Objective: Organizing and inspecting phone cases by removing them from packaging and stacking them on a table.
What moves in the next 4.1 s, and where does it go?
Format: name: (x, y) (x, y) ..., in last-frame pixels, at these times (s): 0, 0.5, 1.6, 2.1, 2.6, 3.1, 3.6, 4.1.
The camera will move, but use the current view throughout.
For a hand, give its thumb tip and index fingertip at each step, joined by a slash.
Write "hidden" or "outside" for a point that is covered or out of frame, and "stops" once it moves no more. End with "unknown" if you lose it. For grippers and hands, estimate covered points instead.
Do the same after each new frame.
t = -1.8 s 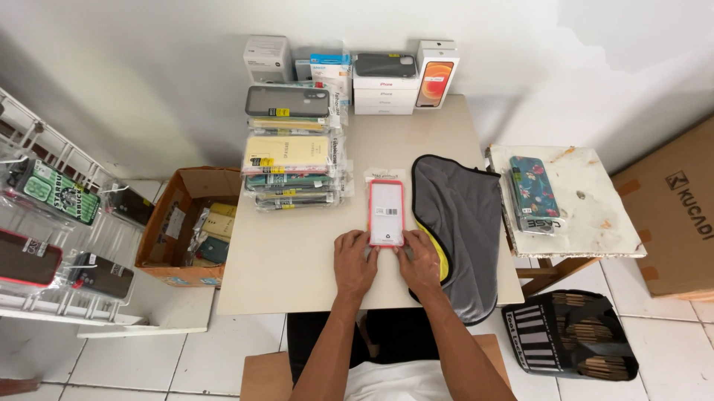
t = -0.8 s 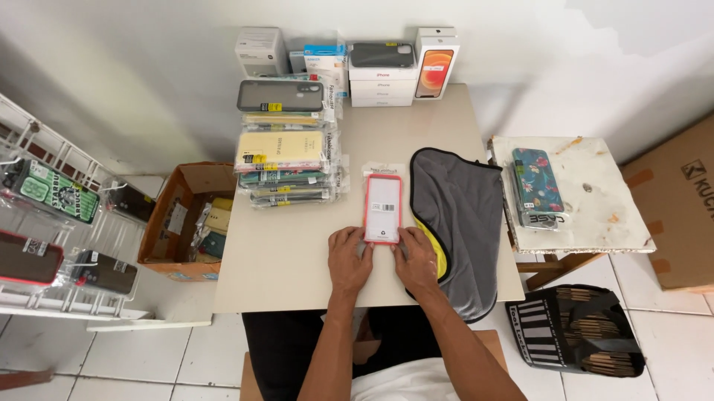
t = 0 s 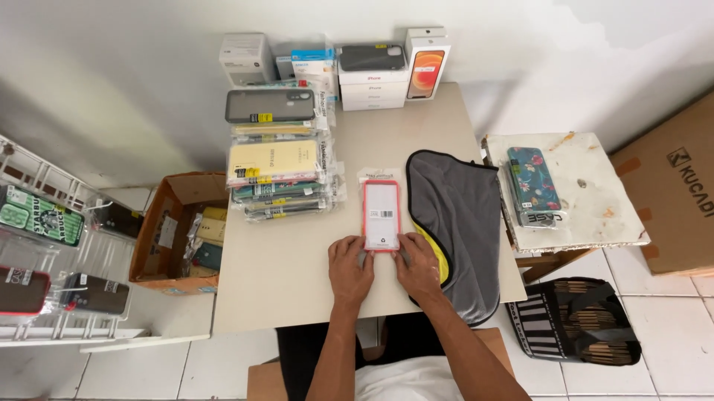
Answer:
red-edged phone case in clear bag: (380, 214) (381, 213) (381, 216) (385, 218) (386, 141) (381, 207) (383, 210) (372, 228)
gray and yellow microfiber cloth: (457, 231) (457, 231) (457, 231) (457, 231) (457, 231) (457, 231) (457, 241) (434, 236)
right hand: (393, 250)/(397, 235) (393, 250)/(397, 236) (389, 181)/(388, 166) (395, 176)/(391, 173) (401, 137)/(396, 133) (383, 256)/(381, 245) (423, 185)/(423, 181) (370, 219)/(374, 198)

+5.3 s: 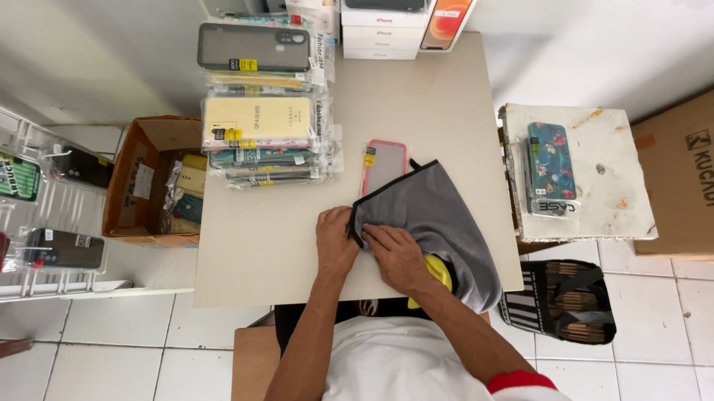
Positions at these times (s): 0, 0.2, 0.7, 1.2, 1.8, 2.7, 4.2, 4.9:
red-edged phone case in clear bag: (383, 178) (383, 178) (381, 185) (384, 188) (384, 187) (384, 186) (393, 216) (394, 229)
gray and yellow microfiber cloth: (435, 228) (437, 229) (485, 231) (491, 229) stops
left hand: (360, 220)/(361, 221) (358, 221)/(361, 219) (356, 228)/(361, 218) (361, 217)/(361, 208) (374, 214)/(370, 199) (373, 213)/(372, 201) (379, 195)/(382, 189) (380, 185)/(379, 182)
right hand: (370, 247)/(364, 237) (377, 250)/(370, 237) (442, 214)/(439, 199) (414, 191)/(423, 173) (399, 197)/(405, 189) (398, 199)/(403, 188) (413, 195)/(419, 182) (417, 183)/(416, 182)

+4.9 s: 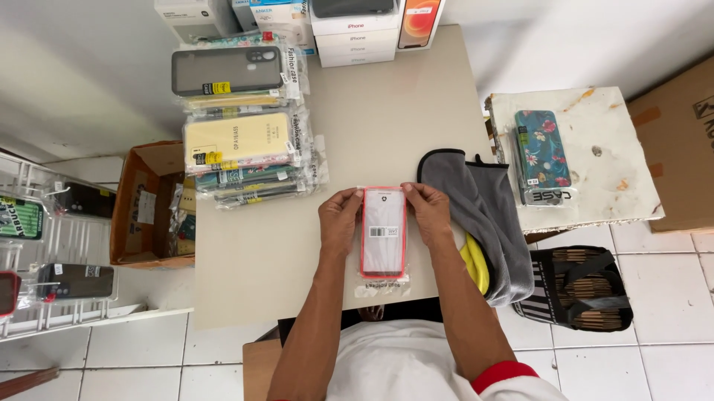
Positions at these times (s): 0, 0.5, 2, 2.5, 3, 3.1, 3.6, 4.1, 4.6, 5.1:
red-edged phone case in clear bag: (383, 234) (386, 230) (373, 172) (376, 171) (378, 171) (377, 171) (385, 180) (401, 171) (372, 224) (376, 232)
left hand: (364, 191)/(363, 188) (364, 184)/(365, 189) (375, 195)/(369, 184) (383, 221)/(369, 186) (384, 222)/(373, 188) (382, 223)/(372, 190) (383, 232)/(378, 197) (359, 209)/(353, 182) (357, 209)/(354, 183) (362, 197)/(362, 185)
right hand: (403, 185)/(402, 183) (405, 184)/(401, 193) (384, 223)/(392, 192) (385, 214)/(389, 198) (386, 216)/(389, 202) (385, 217)/(388, 203) (394, 204)/(393, 199) (405, 201)/(408, 193) (401, 204)/(390, 202) (393, 189)/(396, 182)

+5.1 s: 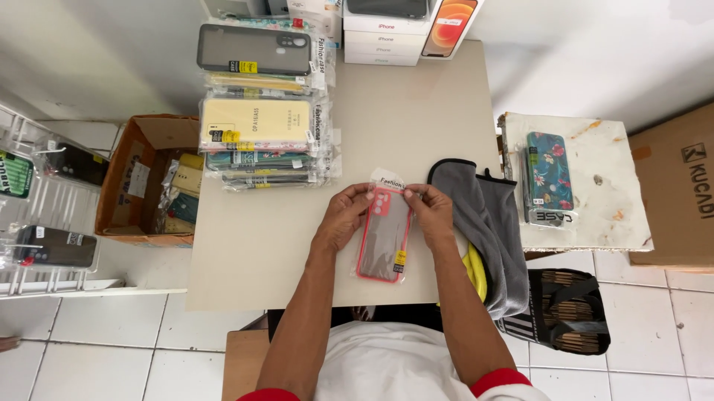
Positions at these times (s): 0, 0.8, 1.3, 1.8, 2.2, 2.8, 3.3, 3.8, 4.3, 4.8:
red-edged phone case in clear bag: (385, 232) (378, 237) (375, 227) (377, 224) (368, 187) (377, 226) (381, 225) (376, 223) (378, 215) (374, 246)
gray and yellow microfiber cloth: (486, 234) (486, 234) (481, 230) (454, 240) (436, 232) (444, 222) (466, 218) stops
left hand: (376, 195)/(375, 183) (380, 191)/(376, 183) (355, 219)/(355, 204) (396, 304)/(385, 259) (398, 307)/(384, 260) (399, 303)/(384, 258) (368, 248)/(355, 224) (370, 248)/(357, 223) (378, 246)/(374, 222) (358, 265)/(364, 235)
right hand: (405, 191)/(407, 185) (399, 190)/(404, 179) (430, 186)/(445, 174) (400, 233)/(391, 215) (366, 248)/(356, 220) (377, 185)/(384, 160) (417, 212)/(419, 210) (386, 234)/(396, 212) (391, 227)/(399, 201) (404, 212)/(409, 188)

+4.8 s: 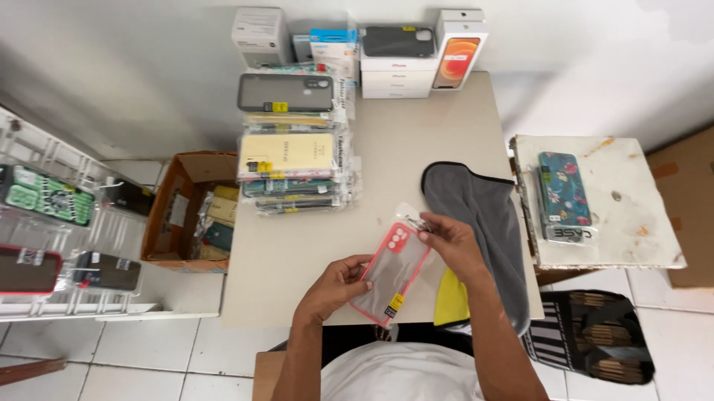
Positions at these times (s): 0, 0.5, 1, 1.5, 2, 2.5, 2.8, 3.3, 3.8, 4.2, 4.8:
red-edged phone case in clear bag: (392, 271) (370, 249) (308, 175) (293, 139) (295, 141) (289, 145) stops
left hand: (378, 289)/(382, 260) (329, 254)/(320, 242) (264, 182)/(252, 172) (273, 155)/(245, 140) (298, 161)/(280, 135) (318, 183)/(303, 154) (325, 179)/(305, 152) (332, 173)/(311, 154) (416, 248)/(407, 229) stops
right hand: (420, 238)/(424, 215) (412, 245)/(413, 241) (351, 215)/(353, 184) (316, 179)/(324, 149) (329, 153)/(331, 143) (295, 135)/(301, 109) (296, 124)/(304, 102) (420, 195)/(434, 171) (431, 245)/(439, 226) (439, 223)/(444, 213) (437, 224)/(443, 213)

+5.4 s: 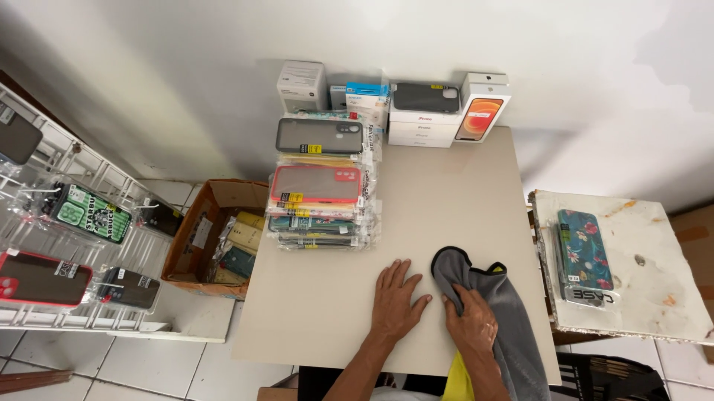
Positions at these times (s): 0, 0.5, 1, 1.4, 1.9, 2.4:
gray and yellow microfiber cloth: (496, 326) (498, 332) (497, 338) (492, 339) (496, 343) (499, 343)
left hand: (429, 295)/(420, 276) (429, 295)/(421, 277) (429, 296)/(421, 277) (428, 283)/(419, 268) (511, 302)/(510, 280) (535, 298)/(535, 276)
right hand: (445, 298)/(455, 285) (442, 302)/(453, 291) (447, 302)/(452, 294) (473, 301)/(472, 295) (564, 268)/(605, 262) (564, 269)/(606, 257)

